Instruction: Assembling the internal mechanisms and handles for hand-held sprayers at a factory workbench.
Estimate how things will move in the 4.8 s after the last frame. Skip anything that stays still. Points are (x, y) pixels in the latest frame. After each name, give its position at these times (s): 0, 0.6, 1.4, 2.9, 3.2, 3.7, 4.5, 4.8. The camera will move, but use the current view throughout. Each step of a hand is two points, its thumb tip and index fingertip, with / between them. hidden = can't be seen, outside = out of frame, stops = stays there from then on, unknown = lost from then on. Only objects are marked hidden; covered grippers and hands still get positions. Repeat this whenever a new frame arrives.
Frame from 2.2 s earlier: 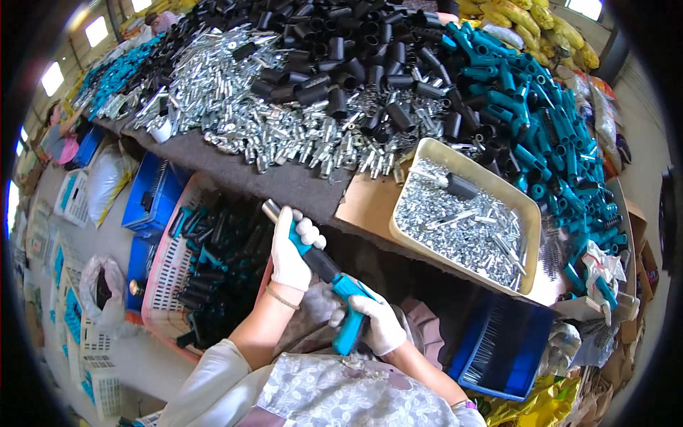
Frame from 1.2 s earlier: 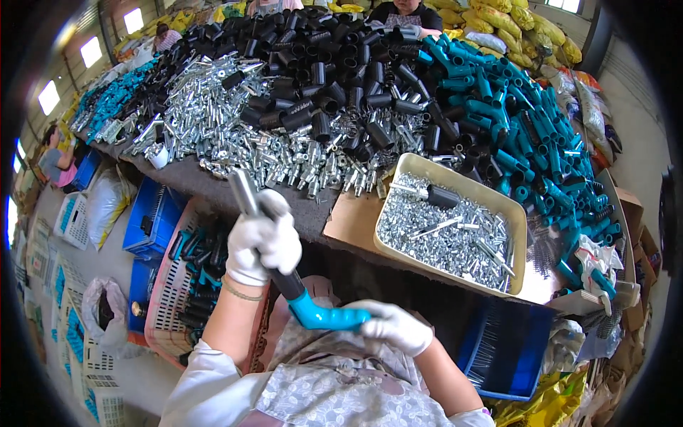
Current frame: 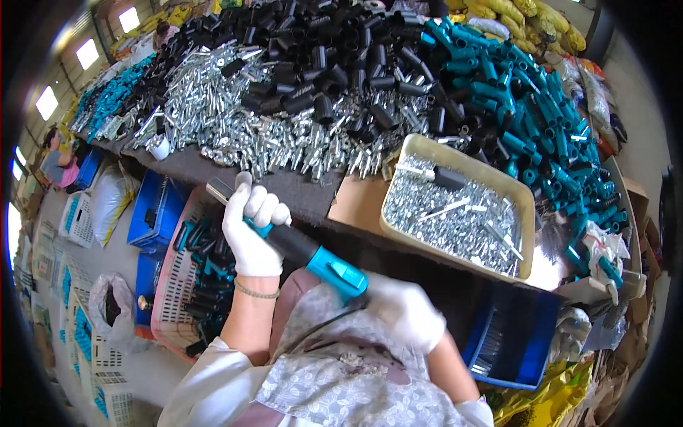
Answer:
teal and black assembled sprayer: (293, 246) (276, 242) (322, 270) (402, 298) (386, 303) (396, 306) (397, 314) (400, 314)
left hand: (240, 183)/(242, 180) (214, 180)/(214, 174) (268, 198)/(294, 190) (337, 260)/(328, 245) (344, 291)/(347, 262) (332, 289)/(341, 273) (344, 295)/(354, 284) (351, 311)/(356, 290)
right hand: (376, 306)/(359, 284) (386, 298)/(365, 273) (389, 272)/(328, 271) (376, 299)/(378, 265) (370, 314)/(368, 288) (371, 310)/(376, 289) (370, 318)/(375, 297) (376, 321)/(380, 301)

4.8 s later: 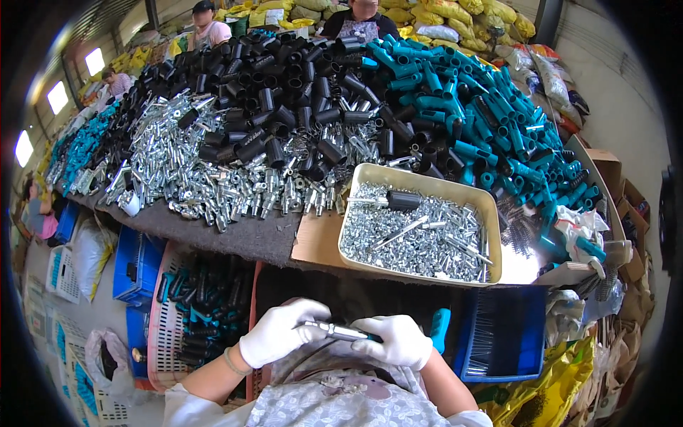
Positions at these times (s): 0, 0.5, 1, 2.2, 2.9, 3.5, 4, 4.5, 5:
teal and black assembled sprayer: (375, 337) (375, 344) (371, 344) hidden hidden hidden (183, 289) hidden hidden
left hand: (327, 342)/(328, 322) (328, 348)/(339, 338) (329, 358)/(340, 337) (340, 333)/(335, 319) (358, 327)/(348, 314) (360, 321)/(355, 316) (173, 318)/(162, 295) (181, 372)/(168, 368) (182, 368)/(178, 366)
right hand: (353, 348)/(355, 328) (357, 355)/(352, 339) (357, 354)/(349, 336) (354, 255)/(350, 255) (363, 267)/(363, 264) (355, 302)/(360, 296) (402, 295)/(394, 294) (388, 301)/(382, 300) (375, 312)/(369, 311)

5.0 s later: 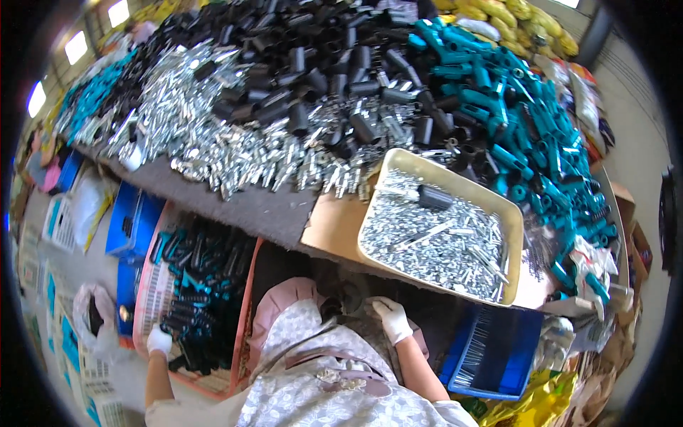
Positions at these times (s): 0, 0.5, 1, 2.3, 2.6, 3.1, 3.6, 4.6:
silver metal sleeve tube: hidden hidden hidden hidden hidden (439, 236) (410, 241) (320, 289)
long silver metal valve body: hidden hidden hidden hidden hidden hidden (360, 186) (286, 267)
left hand: (168, 331)/(163, 328) (194, 326)/(186, 319) (292, 272)/(294, 261) (390, 123)/(383, 125) (396, 125)/(385, 119) (392, 116)/(385, 114) (395, 218)/(391, 184) (297, 280)/(293, 256)
right hand: (374, 303)/(368, 299) (430, 277)/(443, 265) (435, 283)/(448, 273) (407, 143)/(405, 139) (435, 140)/(439, 139) (451, 246)/(443, 230) (426, 253)/(416, 237) (451, 117)/(458, 113)

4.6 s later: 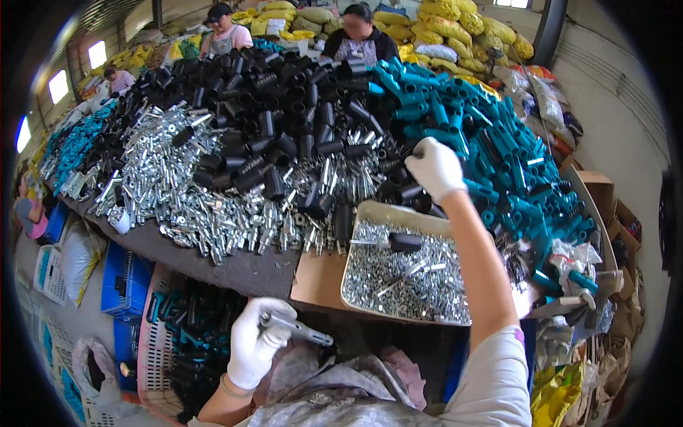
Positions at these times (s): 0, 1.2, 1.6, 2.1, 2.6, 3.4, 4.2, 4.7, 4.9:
silver metal sleeve tube: (312, 335) (365, 379) (363, 380) (367, 363) (371, 360) (319, 332) (354, 367) (359, 370) (362, 369)
long silver metal valve body: (280, 320) (345, 378) (343, 380) (344, 371) (348, 368) (300, 352) (320, 376) (325, 377) (327, 378)
wide wire coil spring: hidden hidden hidden hidden hidden (330, 318) (367, 364) (373, 367) (375, 366)
thin metal plunger rod: hidden hidden hidden hidden (479, 335) (344, 365) (399, 360) (394, 363) (400, 360)
left hand: (291, 330)/(284, 310) (354, 393)/(360, 369) (351, 389)/(355, 374) (348, 378)/(355, 361) (355, 376)/(360, 357) (315, 360)/(310, 334) (334, 383)/(338, 362) (336, 388)/(342, 366) (336, 388)/(341, 367)
right hand: (410, 161)/(417, 155) (370, 384)/(369, 367) (395, 380)/(391, 366) (465, 338)/(462, 334) (479, 340)/(481, 338) (349, 373)/(343, 360) (402, 366)/(402, 357) (390, 372)/(389, 361) (395, 369)/(395, 359)

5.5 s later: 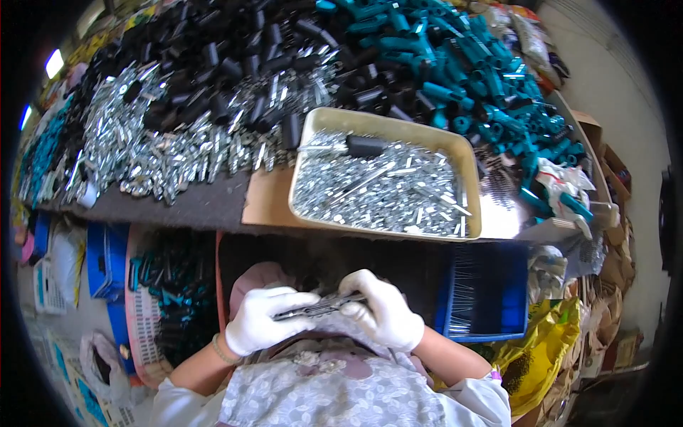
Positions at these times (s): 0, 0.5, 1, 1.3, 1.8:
silver metal sleeve tube: (329, 303) (311, 282) (327, 285) (327, 283) (330, 304)
long silver metal valve body: (296, 312) (282, 296) (298, 298) (297, 296) (300, 311)
teal plastic sprayer handle: hidden hidden hidden (523, 147) (379, 298)
left hand: (312, 325)/(314, 299) (302, 308)/(296, 281) (315, 307)/(310, 282) (315, 305)/(311, 278) (314, 323)/(316, 295)
right hand: (339, 309)/(345, 291) (462, 159)/(460, 152) (492, 148)/(495, 149) (517, 151)/(522, 145) (392, 308)/(386, 284)

